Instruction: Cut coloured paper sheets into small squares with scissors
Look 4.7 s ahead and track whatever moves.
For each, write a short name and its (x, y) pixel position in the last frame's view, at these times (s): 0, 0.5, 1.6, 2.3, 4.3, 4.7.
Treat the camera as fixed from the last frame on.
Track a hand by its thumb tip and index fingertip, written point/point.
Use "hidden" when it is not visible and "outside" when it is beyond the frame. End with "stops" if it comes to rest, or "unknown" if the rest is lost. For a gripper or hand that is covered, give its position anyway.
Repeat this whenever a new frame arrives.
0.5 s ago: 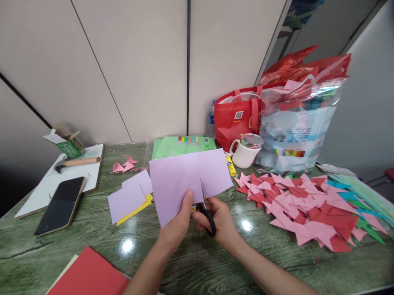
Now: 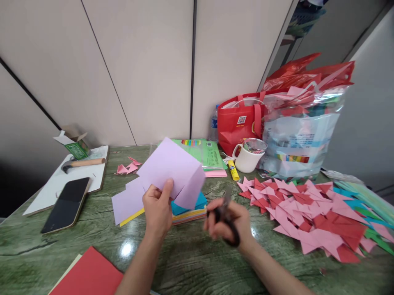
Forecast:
black-handled scissors: (224, 218) (235, 193) (198, 223) (202, 220) stops
lilac paper sheet: (172, 172) (201, 221) (167, 174) (182, 179) stops
left hand: (173, 179)/(171, 179) (191, 187)/(199, 191) (177, 178)/(170, 166) (189, 186)/(190, 188) (188, 189)/(188, 192) unknown
right hand: (215, 222)/(212, 206) (219, 191)/(216, 182) (187, 245)/(186, 224) (191, 233)/(190, 220) (190, 241)/(191, 218) (189, 239)/(192, 219)

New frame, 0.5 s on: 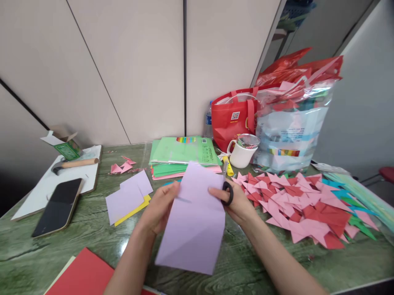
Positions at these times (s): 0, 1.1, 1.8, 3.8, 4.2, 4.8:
black-handled scissors: (227, 188) (191, 220) (195, 217) stops
lilac paper sheet: (195, 218) (159, 173) (175, 177) stops
left hand: (183, 185)/(193, 188) (169, 177)/(162, 165) (182, 184)/(183, 186) (181, 187)/(182, 190) unknown
right hand: (211, 188)/(209, 178) (180, 243)/(180, 222) (183, 231)/(183, 218) (182, 238)/(185, 215) (182, 236)/(186, 216) (182, 232)/(184, 216)

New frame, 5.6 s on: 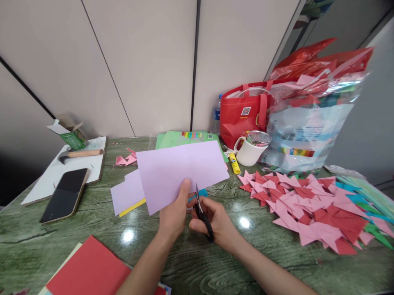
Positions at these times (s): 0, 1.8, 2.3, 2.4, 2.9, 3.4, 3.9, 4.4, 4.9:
lilac paper sheet: (181, 172) hidden hidden hidden (190, 178) (190, 177) (190, 177) (190, 177) hidden
right hand: (189, 226)/(191, 212) (189, 223)/(191, 207) (189, 222)/(193, 210) (189, 222)/(193, 211) (190, 219)/(198, 203) (190, 218)/(201, 206) (191, 216)/(201, 206) (190, 213)/(201, 205) (191, 216)/(199, 202)

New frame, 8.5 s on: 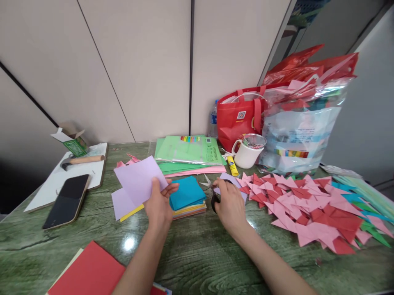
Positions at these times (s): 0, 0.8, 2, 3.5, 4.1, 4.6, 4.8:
black-handled scissors: (215, 193) (217, 192) (237, 183) (219, 211) stops
lilac paper sheet: (140, 179) (133, 203) stops
small lilac paper piece: (233, 184) (225, 185) (201, 191) (198, 185) stops
left hand: (158, 180)/(162, 181) (162, 173)/(166, 173) (191, 185)/(190, 185) (185, 184)/(185, 184) (185, 184)/(184, 190) stops
right hand: (218, 196)/(214, 188) (226, 196)/(221, 190) (222, 180)/(224, 177) (199, 207)/(204, 201) (199, 210)/(200, 193) (201, 208)/(203, 196) (202, 206)/(204, 198)

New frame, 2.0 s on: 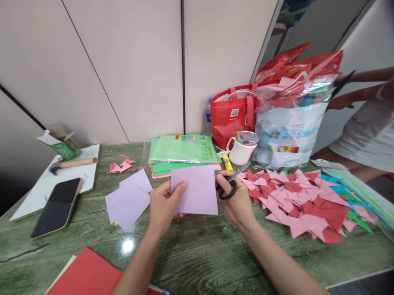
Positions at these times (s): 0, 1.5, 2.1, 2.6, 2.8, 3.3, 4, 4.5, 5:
black-handled scissors: (231, 180) (214, 210) (214, 210) (215, 208) (215, 208) (215, 206) (216, 204) (217, 200) (219, 188)
small lilac paper piece: (195, 191) (190, 185) (191, 186) (191, 186) (191, 186) (192, 188) (192, 188) (193, 190) (140, 176)
left hand: (186, 184)/(185, 185) (180, 184)/(180, 184) (180, 184)/(179, 190) (181, 184)/(180, 188) (181, 184)/(180, 187) (182, 184)/(180, 191) (184, 185)/(182, 190) (185, 186)/(182, 193) (133, 175)/(134, 178)
right hand: (217, 178)/(219, 175) (194, 207)/(200, 200) (194, 210)/(196, 192) (196, 207)/(198, 195) (198, 205)/(199, 197) (196, 203)/(196, 191) (196, 201)/(196, 191) (199, 197)/(200, 190) (205, 186)/(207, 185)

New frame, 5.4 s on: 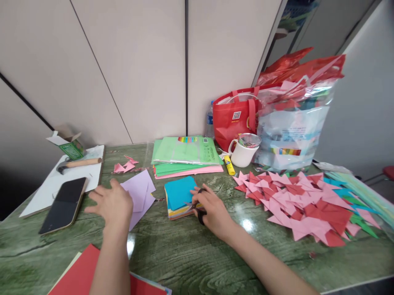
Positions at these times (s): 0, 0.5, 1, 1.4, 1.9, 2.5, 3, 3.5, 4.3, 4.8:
black-handled scissors: (199, 208) (212, 204) (229, 188) (225, 191) (213, 194) (232, 180) (230, 185) (233, 183) (192, 218) (195, 212)
blue paper sheet: (180, 193) (184, 192) (191, 182) (188, 190) (192, 204) (189, 177) (188, 179) (185, 174) (168, 168) (172, 175)
left hand: (129, 187)/(118, 182) (163, 178)/(163, 175) (179, 182)/(173, 176) (182, 184)/(179, 181) (189, 189)/(190, 184) (150, 173)/(160, 167) (191, 188)/(188, 172) (182, 178)/(175, 169) (172, 174)/(171, 171) (179, 178)/(179, 181)
right hand: (198, 207)/(192, 204) (209, 196)/(204, 193) (213, 185)/(218, 183) (211, 188)/(214, 186) (200, 201)/(200, 187) (218, 179)/(223, 175) (215, 181)/(223, 179) (219, 178)/(227, 174) (184, 239)/(181, 219) (185, 224)/(186, 210)

